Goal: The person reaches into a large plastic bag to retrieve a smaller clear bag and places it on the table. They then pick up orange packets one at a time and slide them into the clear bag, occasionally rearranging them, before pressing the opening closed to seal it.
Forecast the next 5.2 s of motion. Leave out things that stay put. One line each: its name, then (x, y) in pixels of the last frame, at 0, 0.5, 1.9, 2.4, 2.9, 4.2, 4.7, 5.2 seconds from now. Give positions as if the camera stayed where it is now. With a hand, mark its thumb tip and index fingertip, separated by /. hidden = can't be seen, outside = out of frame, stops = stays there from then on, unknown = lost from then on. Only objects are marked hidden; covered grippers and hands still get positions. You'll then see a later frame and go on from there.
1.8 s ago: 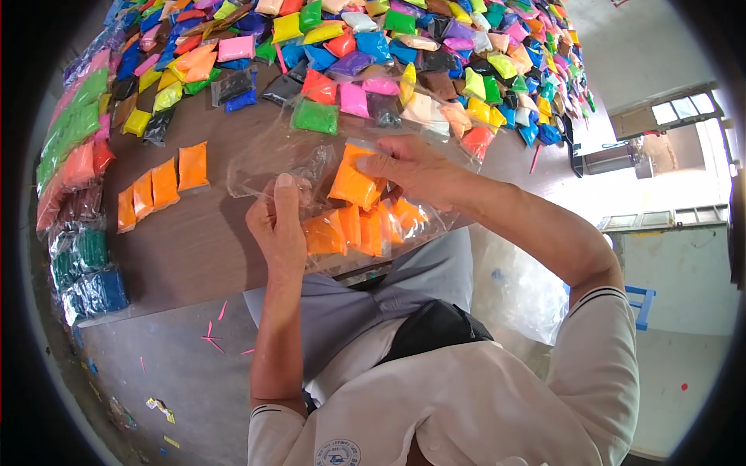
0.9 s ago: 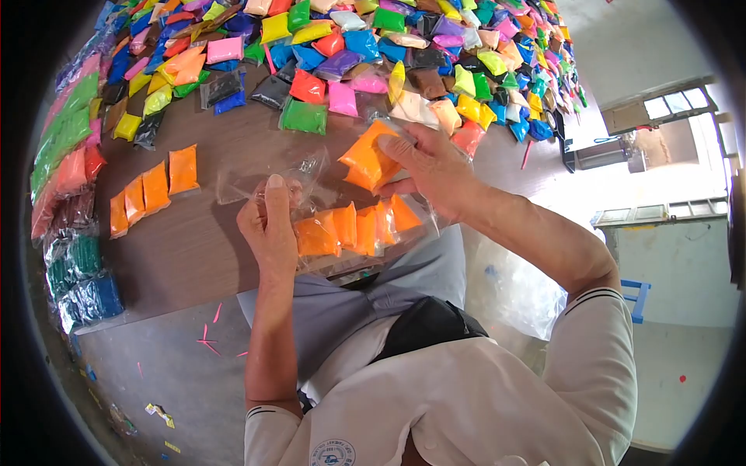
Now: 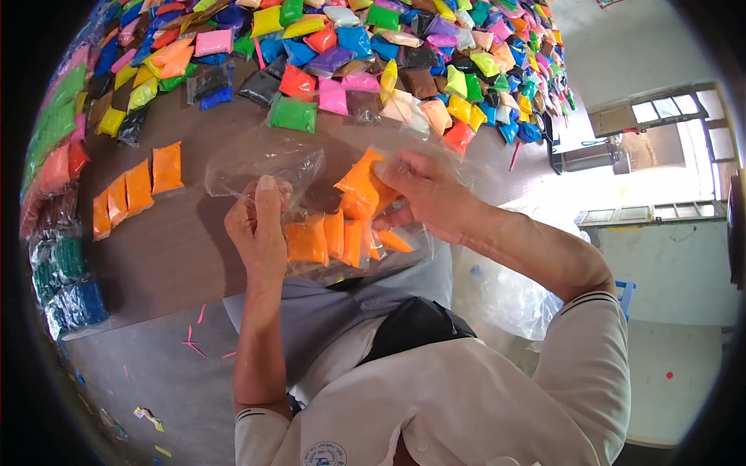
clear plastic bag with orange packets: (332, 200) (327, 206) (316, 202) (313, 207) (311, 208) (307, 213) (303, 214) (312, 213)
small bunch of orange packets: (365, 186) (373, 189) (365, 184) (383, 209) (373, 210) hidden hidden hidden
left hand: (264, 181)/(285, 188) (267, 181)/(283, 193) (232, 185)/(256, 201) (235, 188)/(258, 206) (237, 187)/(260, 209) (241, 188)/(261, 208) (242, 189)/(263, 202) (241, 186)/(259, 211)
right hand: (379, 163)/(375, 178) (382, 168)/(385, 180) (369, 195)/(372, 162) (392, 223)/(388, 199) (390, 215)/(386, 192) (356, 238)/(325, 217) (358, 257)/(328, 217) (345, 234)/(336, 197)

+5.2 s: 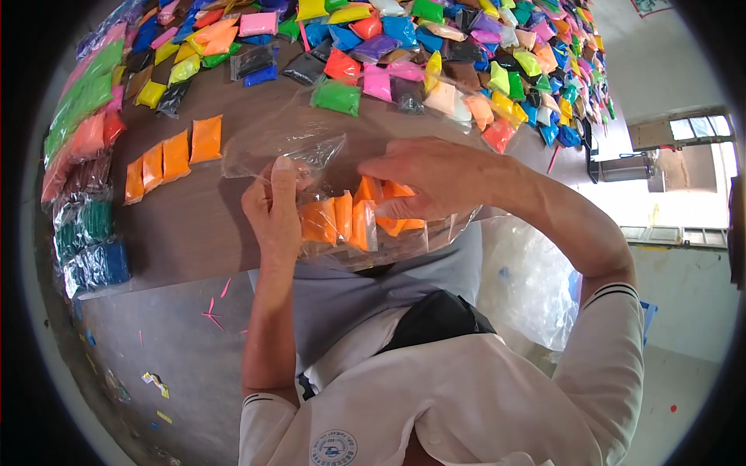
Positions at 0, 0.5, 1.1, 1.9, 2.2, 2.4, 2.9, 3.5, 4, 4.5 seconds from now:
clear plastic bag with orange packets: (350, 192) (350, 193) (339, 202) (337, 207) (334, 206) (331, 208) (332, 205) (335, 204) (338, 204) (343, 200)
right hand: (381, 215)/(375, 179) (380, 214)/(375, 198) (379, 233)/(357, 202) (355, 233)/(342, 201) (351, 247)/(326, 190) (338, 247)/(325, 190) (357, 240)/(322, 199) (339, 242)/(318, 215) (344, 247)/(352, 228) (354, 210)/(330, 187)

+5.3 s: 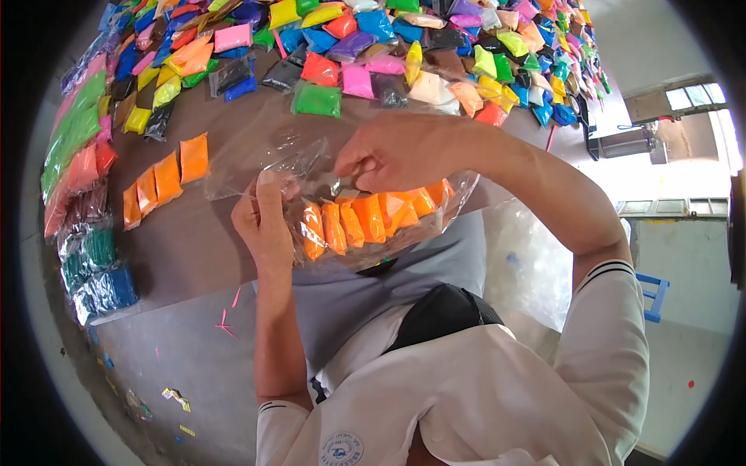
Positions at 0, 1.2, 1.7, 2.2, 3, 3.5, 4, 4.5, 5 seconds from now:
clear plastic bag with orange packets: (350, 198) (352, 193) (351, 193) (347, 195) (348, 196) (346, 199) (351, 195) (336, 217) (330, 217)
orange packet: (194, 158) (194, 158) (194, 158) (194, 158) (194, 158) (194, 158) (194, 158) (171, 154) (148, 150)
left hand: (264, 176)/(287, 179) (266, 175)/(284, 196) (264, 175)/(285, 195) (264, 175)/(286, 196) (267, 175)/(287, 197) (268, 175)/(289, 183) (276, 178)/(293, 190) stops
right hand: (368, 194)/(349, 176) (394, 177)/(381, 172) (432, 177)/(433, 174) (432, 185)/(432, 178) (415, 183)/(412, 178) (412, 186)/(414, 173) (281, 154)/(276, 151) (197, 184)/(189, 172) (163, 162)/(156, 142)

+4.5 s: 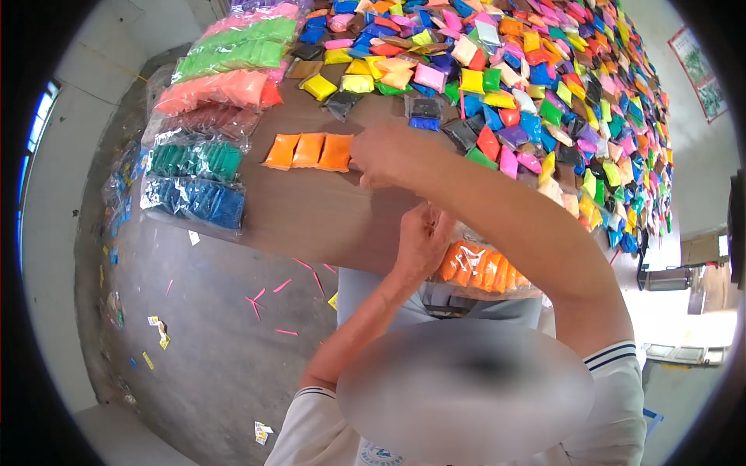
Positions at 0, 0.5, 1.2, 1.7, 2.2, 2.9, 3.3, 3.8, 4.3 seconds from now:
clear plastic bag with orange packets: (476, 254) (474, 252) (479, 248) (491, 238) (491, 240) (492, 242) (494, 243) stops
orange packet: (357, 136) (341, 120) (348, 139) (556, 222) hidden hidden hidden (551, 265) (549, 280)
orange packet: (336, 153) (336, 153) (338, 148) (542, 215) (533, 245) (540, 231) (530, 241) (535, 250) (533, 273)
right hand: (376, 174)/(369, 161) (355, 138)/(354, 119) (354, 152)/(358, 139) (568, 231)/(560, 208) (551, 258)/(554, 247) (548, 243)/(560, 243) (533, 253)/(543, 249) (537, 243)/(534, 249) (534, 271)/(544, 268)

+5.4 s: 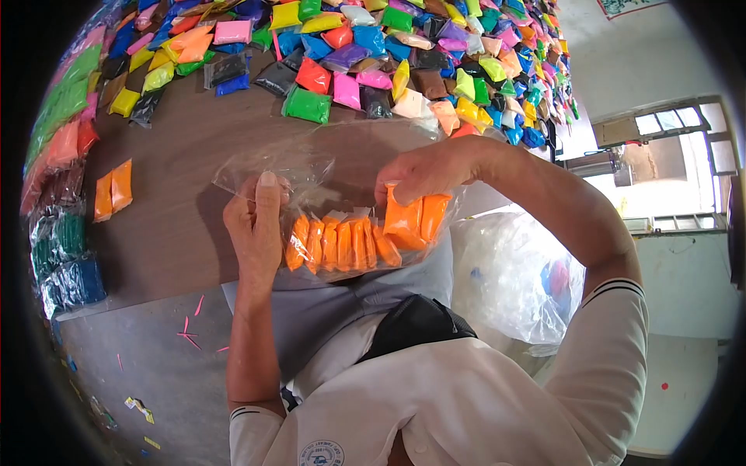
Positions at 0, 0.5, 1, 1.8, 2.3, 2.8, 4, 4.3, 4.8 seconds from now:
clear plastic bag with orange packets: (344, 204) (342, 205) (344, 204) (346, 201) (346, 202) (349, 205) (353, 207) (352, 207) (355, 218)
orange packet: (403, 216) (398, 209) (403, 213) (406, 214) (403, 220) (417, 232) hidden hidden hidden
left hand: (265, 176)/(279, 202) (264, 177)/(282, 186) (265, 177)/(284, 185) (263, 177)/(282, 182) (264, 177)/(281, 183) (261, 175)/(282, 189) (260, 175)/(282, 185) (260, 175)/(280, 196) (265, 175)/(286, 184)
right hand: (403, 204)/(386, 209) (399, 196)/(379, 202) (408, 216)/(400, 209) (417, 210)/(410, 201) (417, 228)/(385, 220) (425, 213)/(426, 206) (409, 223)/(399, 208) (428, 225)/(417, 213) (437, 214)/(434, 211)

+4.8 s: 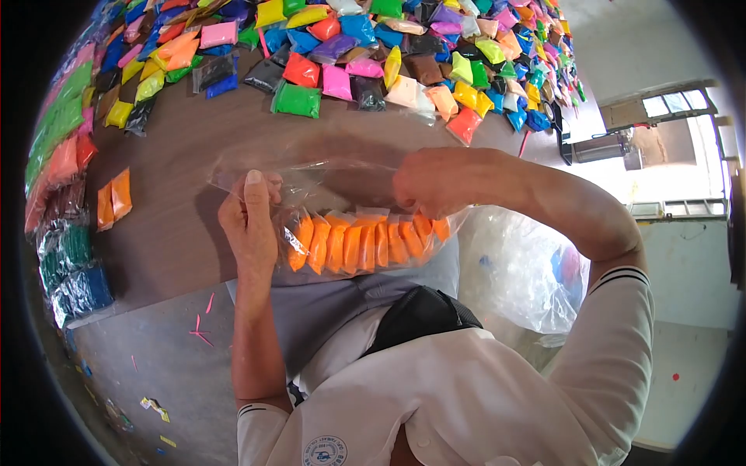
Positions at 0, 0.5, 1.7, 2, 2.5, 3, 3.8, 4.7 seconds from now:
clear plastic bag with orange packets: (347, 212) (339, 196) (341, 189) (340, 189) (345, 193) (345, 196) (349, 203) (354, 194)
orange packet: (121, 195) (121, 195) (121, 195) (121, 195) (121, 195) (121, 195) (121, 195) (245, 168)
left hand: (252, 175)/(276, 181) (238, 167)/(262, 188) (242, 153)/(264, 172) (241, 154)/(266, 170) (245, 156)/(270, 170) (246, 157)/(269, 166) (251, 160)/(272, 172) (265, 175)/(270, 177)
right hand: (434, 204)/(431, 201) (404, 158)/(417, 159) (432, 181)/(443, 165) (432, 176)/(431, 172) (424, 190)/(419, 186) (399, 195)/(396, 191) (375, 176)/(363, 172) (119, 225)/(115, 205)

